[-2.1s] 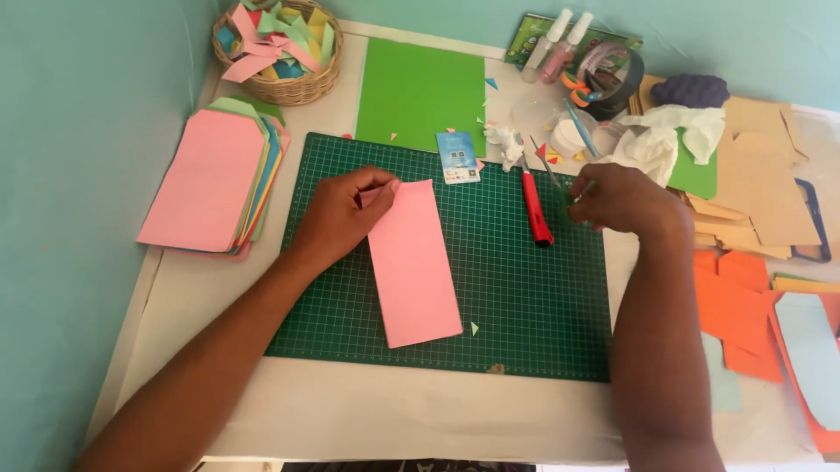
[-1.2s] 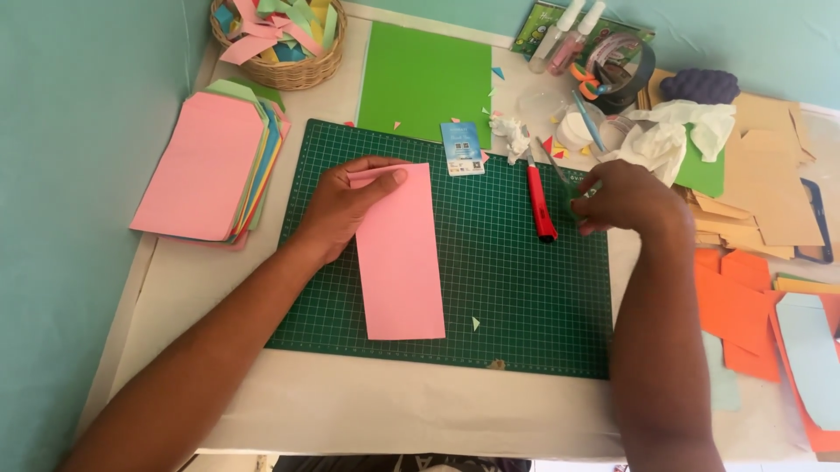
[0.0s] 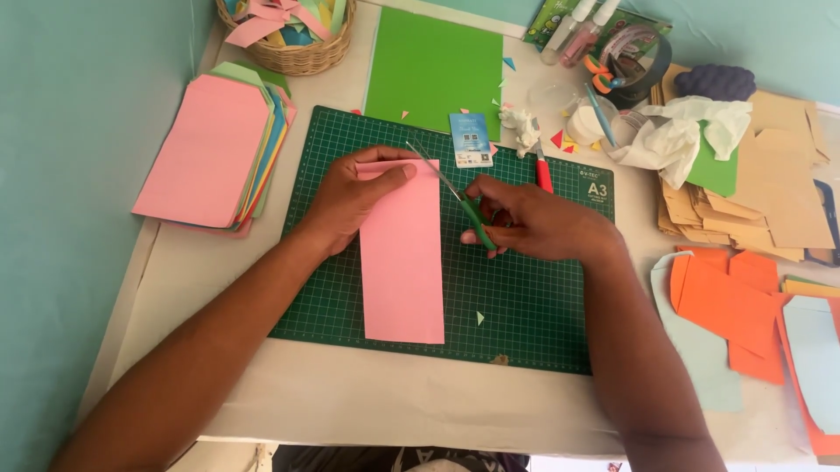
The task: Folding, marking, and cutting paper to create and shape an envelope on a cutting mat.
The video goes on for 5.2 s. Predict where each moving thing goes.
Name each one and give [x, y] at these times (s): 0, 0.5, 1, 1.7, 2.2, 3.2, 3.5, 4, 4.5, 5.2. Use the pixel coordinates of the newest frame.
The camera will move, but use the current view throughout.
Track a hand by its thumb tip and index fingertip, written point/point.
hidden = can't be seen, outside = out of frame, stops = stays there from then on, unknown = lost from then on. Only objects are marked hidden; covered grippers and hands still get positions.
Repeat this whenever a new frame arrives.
pink paper envelope: [400, 252] [401, 252] [401, 248] [385, 283] [418, 110] [360, 113] [353, 121] [326, 111] [334, 111] [333, 118]
green-handled scissors: [459, 199] [457, 198] [454, 196] [451, 183] [535, 116] [465, 155] [454, 175] [440, 196] [437, 195] [435, 192]
left hand: [413, 172]/[415, 159] [412, 173]/[415, 160] [410, 173]/[412, 160] [430, 226]/[424, 180] [381, 187]/[400, 136] [428, 188]/[417, 169] [422, 179]/[405, 154] [412, 161]/[398, 142] [419, 164]/[406, 143] [418, 163]/[406, 142]
right hand: [471, 237]/[465, 214] [469, 239]/[463, 216] [464, 238]/[458, 218] [445, 231]/[446, 210] [498, 132]/[506, 128] [439, 173]/[445, 184] [431, 206]/[440, 214] [419, 233]/[429, 233] [416, 228]/[425, 230] [412, 228]/[422, 230]

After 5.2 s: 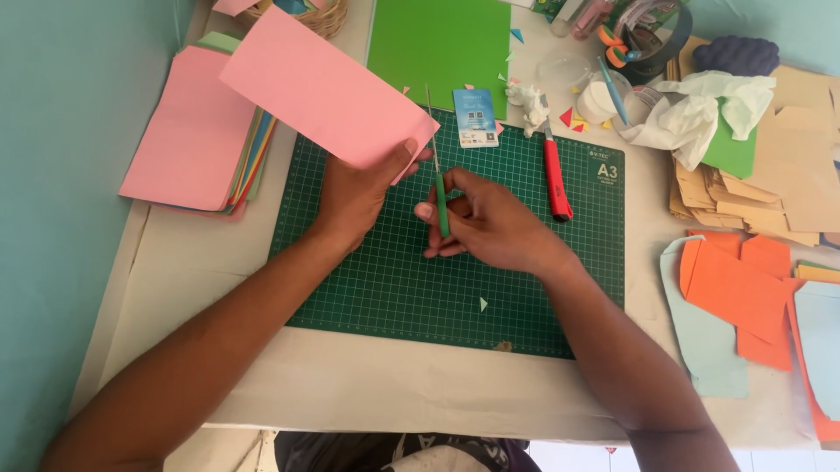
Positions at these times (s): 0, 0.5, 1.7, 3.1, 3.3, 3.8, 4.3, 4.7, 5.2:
pink paper envelope: [329, 93] [324, 92] [363, 107] [398, 189] [396, 189] [395, 188] [398, 189] [392, 181] [393, 181]
green-handled scissors: [438, 173] [445, 168] [583, 153] stops
blue plastic card: [475, 118] [475, 118] [475, 118] [475, 118] [481, 117] [480, 122] [493, 122] [499, 152] [491, 154]
left hand: [420, 143]/[408, 120] [416, 142]/[403, 120] [431, 162]/[417, 125] [428, 211]/[476, 198] [424, 210]/[463, 196] [431, 213]/[458, 210] [449, 238]/[466, 218] [447, 240]/[459, 204] [443, 243]/[460, 217]
right hand: [414, 212]/[424, 214] [427, 208]/[435, 201] [596, 145]/[610, 183] [496, 123]/[485, 114] [483, 141]/[483, 122] [471, 148]/[488, 111] [489, 132]/[491, 118] [481, 174]/[493, 156] [479, 172]/[493, 157]

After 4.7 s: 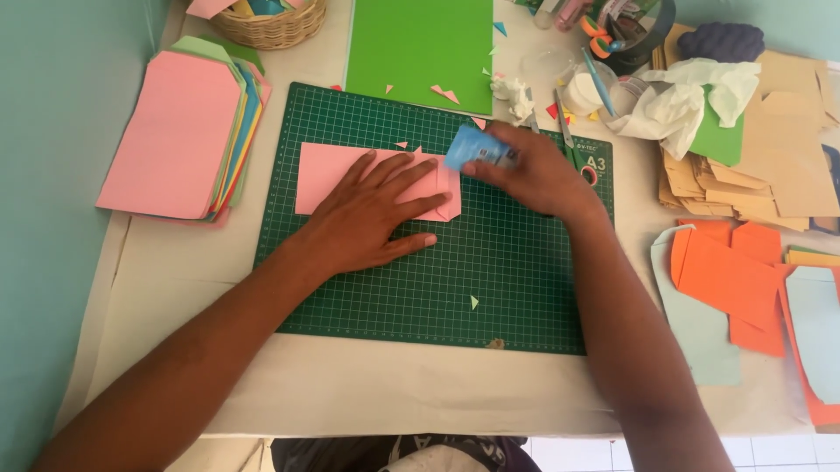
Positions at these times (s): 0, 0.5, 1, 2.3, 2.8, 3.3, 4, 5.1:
blue plastic card: [480, 151] [475, 153] [472, 159] [478, 193] [478, 199] [481, 201] [475, 187] [484, 168]
left hand: [435, 241]/[447, 203] [431, 244]/[448, 216] [431, 245]/[446, 216] [428, 247]/[427, 217] [429, 247]/[427, 217] [429, 247]/[427, 217] [430, 247]/[430, 217] [426, 245]/[431, 209]
right hand: [468, 172]/[480, 153] [466, 170]/[480, 154] [462, 176]/[479, 161] [470, 208]/[478, 191] [471, 213]/[472, 194] [471, 213]/[480, 200] [465, 203]/[476, 187] [475, 182]/[487, 175]

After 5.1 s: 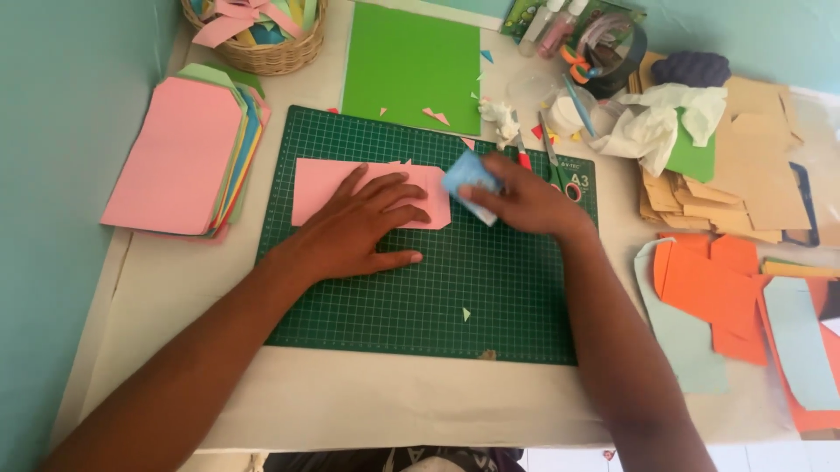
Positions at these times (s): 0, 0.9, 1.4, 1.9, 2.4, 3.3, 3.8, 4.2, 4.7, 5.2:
blue plastic card: [472, 185] [469, 209] [461, 181] [461, 158] [474, 217] [467, 200] [462, 183] [461, 162] [475, 214] [471, 215]
right hand: [465, 199]/[476, 192] [456, 223]/[468, 211] [451, 193]/[473, 193] [448, 167]/[466, 171] [463, 231]/[472, 219] [457, 215]/[470, 205] [454, 196]/[469, 190] [455, 174]/[472, 174] [459, 223]/[473, 217] [455, 227]/[470, 221]

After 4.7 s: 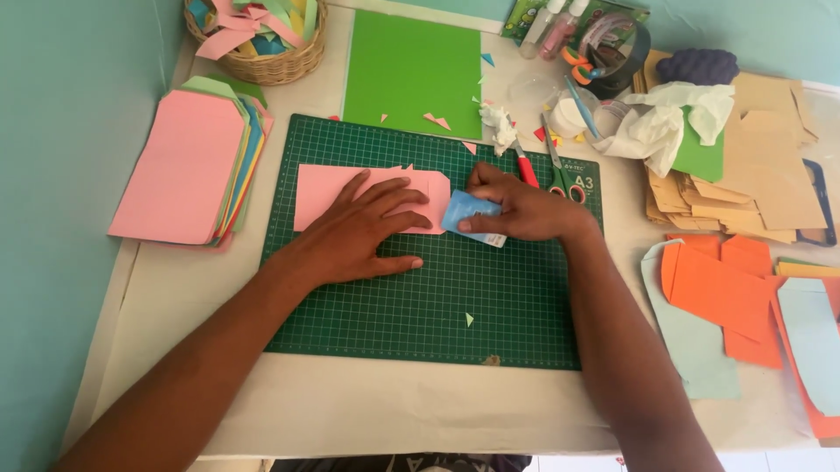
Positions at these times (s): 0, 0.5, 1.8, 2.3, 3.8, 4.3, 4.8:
blue plastic card: [475, 218] [472, 219] [461, 164] [475, 217] [466, 152] [437, 128] [424, 128]
left hand: [420, 265]/[425, 230] [421, 265]/[425, 229] [420, 265]/[427, 230] [420, 265]/[427, 230] [421, 266]/[427, 229] [420, 269]/[430, 230] [410, 237]/[414, 221]
right hand: [459, 227]/[474, 221] [456, 232]/[471, 225] [451, 173]/[471, 173] [458, 226]/[474, 223] [454, 159]/[473, 161] [437, 127]/[442, 138] [518, 188]/[534, 179]

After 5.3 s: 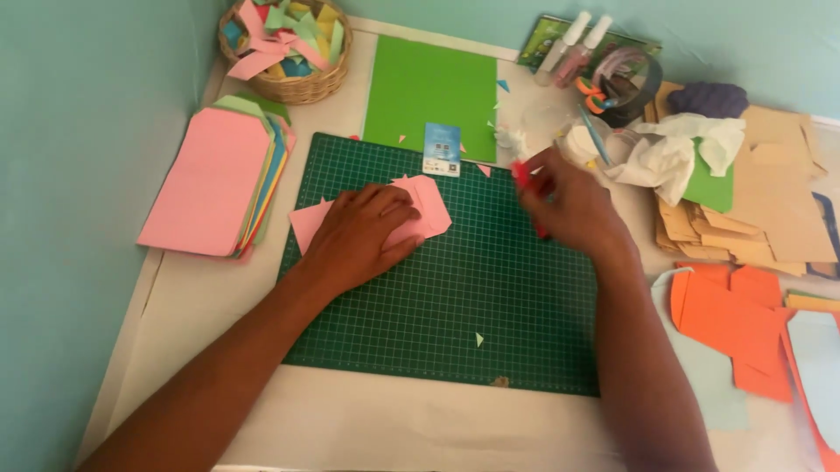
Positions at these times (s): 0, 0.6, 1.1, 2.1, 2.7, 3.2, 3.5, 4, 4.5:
red utility knife: [528, 190] [473, 271] [475, 271] [478, 263] [485, 283] stops
left hand: [413, 239]/[412, 221] [399, 218]/[411, 202] [401, 230]/[432, 227] [402, 229]/[431, 228] [407, 240]/[439, 245] stops
right hand: [526, 197]/[530, 172] [483, 287]/[476, 261] [478, 282]/[484, 269] [483, 272]/[481, 261] [488, 290]/[493, 286] [488, 284]/[493, 281] [491, 285]/[498, 283] stops

